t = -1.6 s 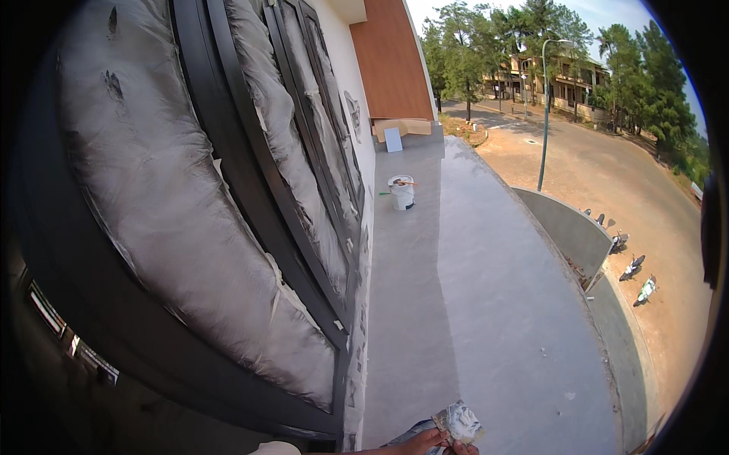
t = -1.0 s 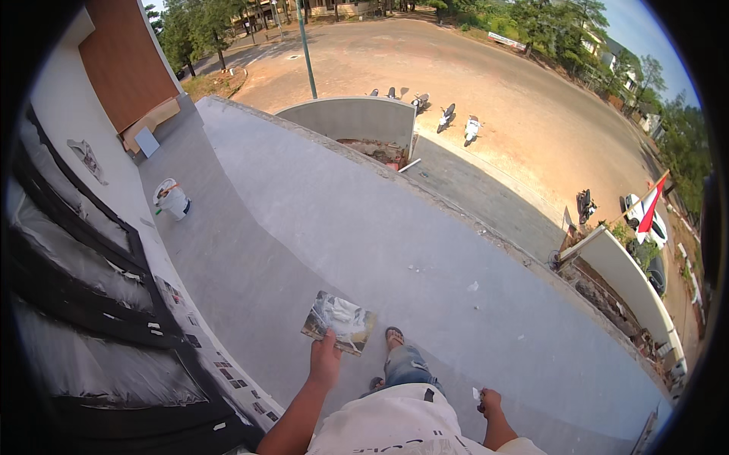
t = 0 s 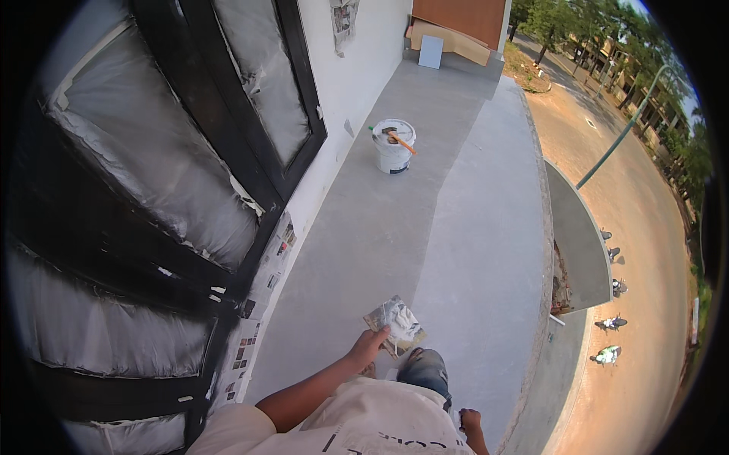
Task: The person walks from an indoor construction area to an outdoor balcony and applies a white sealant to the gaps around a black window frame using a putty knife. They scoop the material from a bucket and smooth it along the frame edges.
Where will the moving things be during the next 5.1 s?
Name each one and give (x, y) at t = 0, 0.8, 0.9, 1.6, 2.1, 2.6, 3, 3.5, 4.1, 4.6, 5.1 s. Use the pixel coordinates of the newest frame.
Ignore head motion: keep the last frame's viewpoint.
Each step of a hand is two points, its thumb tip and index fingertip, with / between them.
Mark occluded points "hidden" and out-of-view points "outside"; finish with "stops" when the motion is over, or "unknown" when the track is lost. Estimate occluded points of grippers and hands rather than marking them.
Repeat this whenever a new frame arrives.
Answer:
square palette with white putty: (395, 325) (390, 175) (388, 166) (380, 158) (377, 154) (361, 205) (364, 245) (368, 212) (315, 126) (273, 42) outside
small putty knife: (450, 377) (462, 174) (448, 164) (426, 147) (414, 139) (435, 163) (424, 161) (407, 159) (355, 113) (295, 38) outside
white lidded bucket: (393, 147) (393, 147) (393, 147) (393, 147) (397, 142) (376, 177) (365, 208) (349, 169) stops
claw hammer with orange handle: (398, 139) (398, 139) (398, 139) (399, 146) (406, 135) (429, 155) (402, 177) (385, 162) hidden hidden hidden
small brown scraper: (392, 140) (392, 140) (392, 140) (393, 146) (401, 139) (424, 159) (401, 182) (383, 166) hidden hidden hidden
left hand: (387, 328)/(396, 329) (386, 174)/(394, 179) (384, 165)/(392, 170) (378, 157)/(378, 162) (375, 154)/(376, 156) (361, 204)/(360, 207) (367, 244)/(363, 246) (369, 210)/(365, 215) (322, 121)/(307, 129) (278, 30)/(264, 52) outside/(243, 3)
right hand: (456, 416)/(457, 417) (455, 163)/(457, 168) (440, 152)/(443, 156) (395, 149)/(401, 146) (405, 138)/(406, 139) (429, 158)/(432, 157) (402, 178)/(401, 176) (397, 158)/(403, 162) (356, 106)/(353, 108) (299, 37)/(293, 38) outside

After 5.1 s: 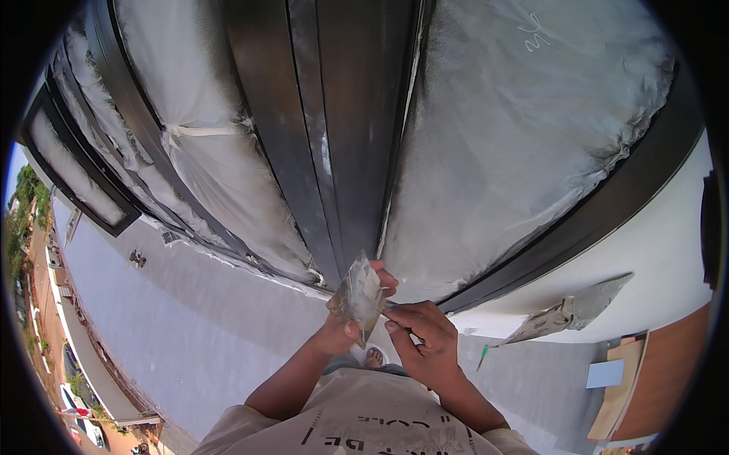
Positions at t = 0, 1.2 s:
square palette with white putty: (360, 298) (346, 280)
small putty knife: (393, 307) (384, 284)
left hand: (350, 330)/(377, 262) (338, 264)/(369, 252)
right hand: (394, 324)/(390, 313) (398, 308)/(382, 294)

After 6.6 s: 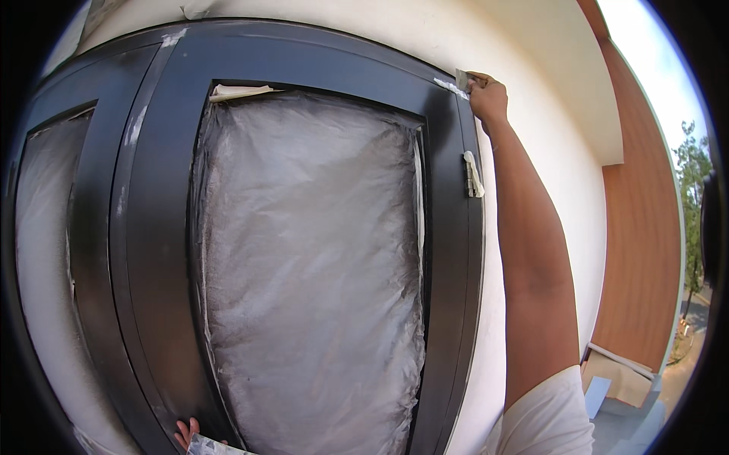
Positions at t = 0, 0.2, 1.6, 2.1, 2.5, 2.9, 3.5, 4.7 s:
square palette with white putty: hidden (214, 449) (209, 447) (212, 449) outside outside outside outside
small putty knife: (464, 81) (457, 85) (461, 92) (463, 90) (474, 71) (331, 99) (227, 37) (243, 39)
right hand: (469, 82)/(466, 76) (462, 86)/(462, 80) (466, 99)/(459, 92) (474, 96)/(461, 85) (485, 77)/(478, 66) (357, 119)/(340, 101) (247, 44)/(232, 35) (253, 38)/(243, 34)

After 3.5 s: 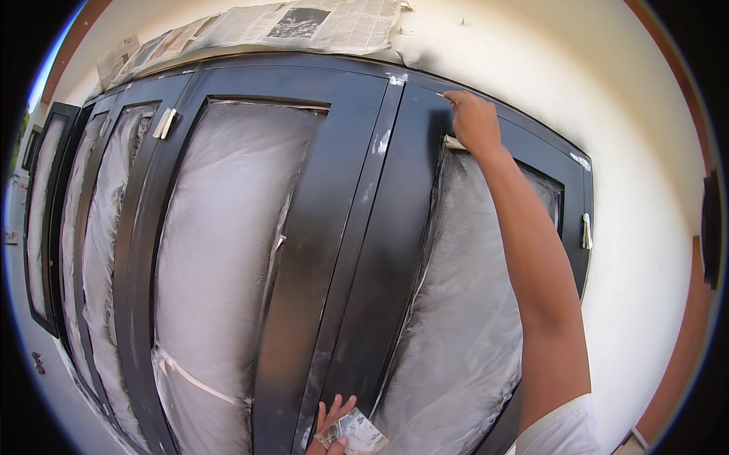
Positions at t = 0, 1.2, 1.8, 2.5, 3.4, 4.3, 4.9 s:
square palette with white putty: (353, 435) (353, 432) (352, 433) (349, 445) (261, 444) outside (306, 423)
small putty knife: (444, 96) (448, 96) (441, 118) (454, 95) (300, 440) outside (366, 316)
left hand: (347, 437)/(359, 408) (345, 439)/(359, 412) (345, 441)/(358, 415) (348, 453)/(359, 428) (279, 454)/(243, 411) outside/(271, 431) (303, 428)/(298, 392)
right hand: (460, 107)/(447, 95) (456, 98)/(446, 91) (453, 121)/(439, 110) (461, 101)/(452, 94) (324, 451)/(305, 441) outside/(302, 454) (388, 327)/(376, 314)

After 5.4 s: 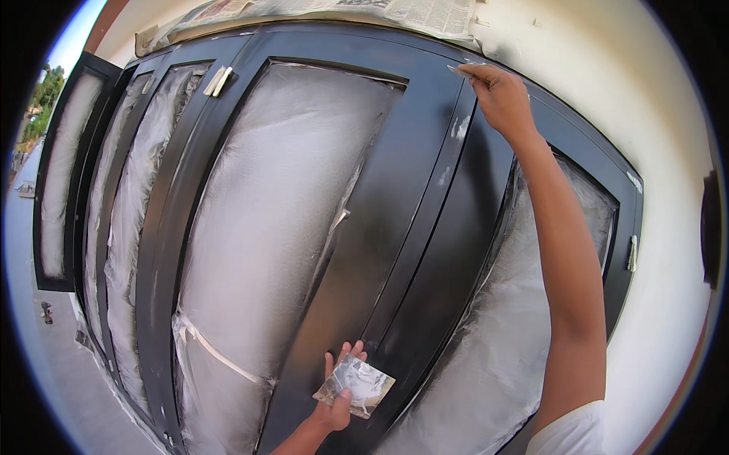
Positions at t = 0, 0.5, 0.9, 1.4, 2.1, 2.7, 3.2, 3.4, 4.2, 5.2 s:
square palette with white putty: (355, 386) (355, 388) (356, 388) (358, 388) (355, 386) (357, 387) (356, 387) (358, 389) (351, 394) outside
small putty knife: (458, 72) (427, 59) (441, 66) (431, 56) (429, 53) (434, 55) (445, 48) (453, 41) hidden outside
left hand: (349, 386)/(336, 346) (349, 388)/(344, 349) (351, 389)/(348, 351) (356, 391)/(359, 356) (356, 394)/(360, 354) (357, 393)/(364, 355) (358, 395)/(362, 354) (360, 394)/(362, 354) (328, 390)/(337, 359) outside
right hand: (475, 78)/(464, 68) (449, 57)/(432, 57) (463, 61)/(445, 63) (454, 58)/(434, 58) (440, 54)/(433, 51) (446, 55)/(435, 51) (452, 53)/(444, 49) (458, 46)/(451, 41) unknown

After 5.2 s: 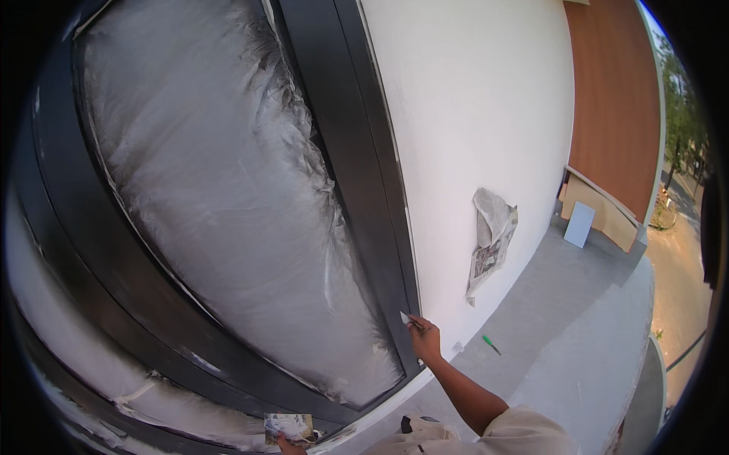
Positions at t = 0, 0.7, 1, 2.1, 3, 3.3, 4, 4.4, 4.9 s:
square palette with white putty: (289, 429) (327, 433) (337, 431) (344, 428) (347, 425) (344, 430) (344, 430) (350, 424) (349, 436)
small putty knife: (409, 320) (406, 377) (424, 272) (407, 234) (412, 249) (402, 260) (410, 256) (409, 251) (412, 259)
left hand: (284, 431)/(282, 420) (317, 434)/(320, 421) (329, 431)/(332, 418) (337, 427)/(340, 417) (341, 422)/(346, 412) (334, 427)/(339, 417) (334, 427)/(340, 418) (343, 423)/(350, 412) (342, 433)/(347, 426)
right hand: (414, 326)/(414, 319) (403, 377)/(401, 371) (426, 280)/(425, 270) (405, 247)/(412, 234) (409, 261)/(415, 249) (405, 273)/(409, 262) (409, 269)/(414, 256) (410, 266)/(415, 251) (417, 272)/(416, 257)

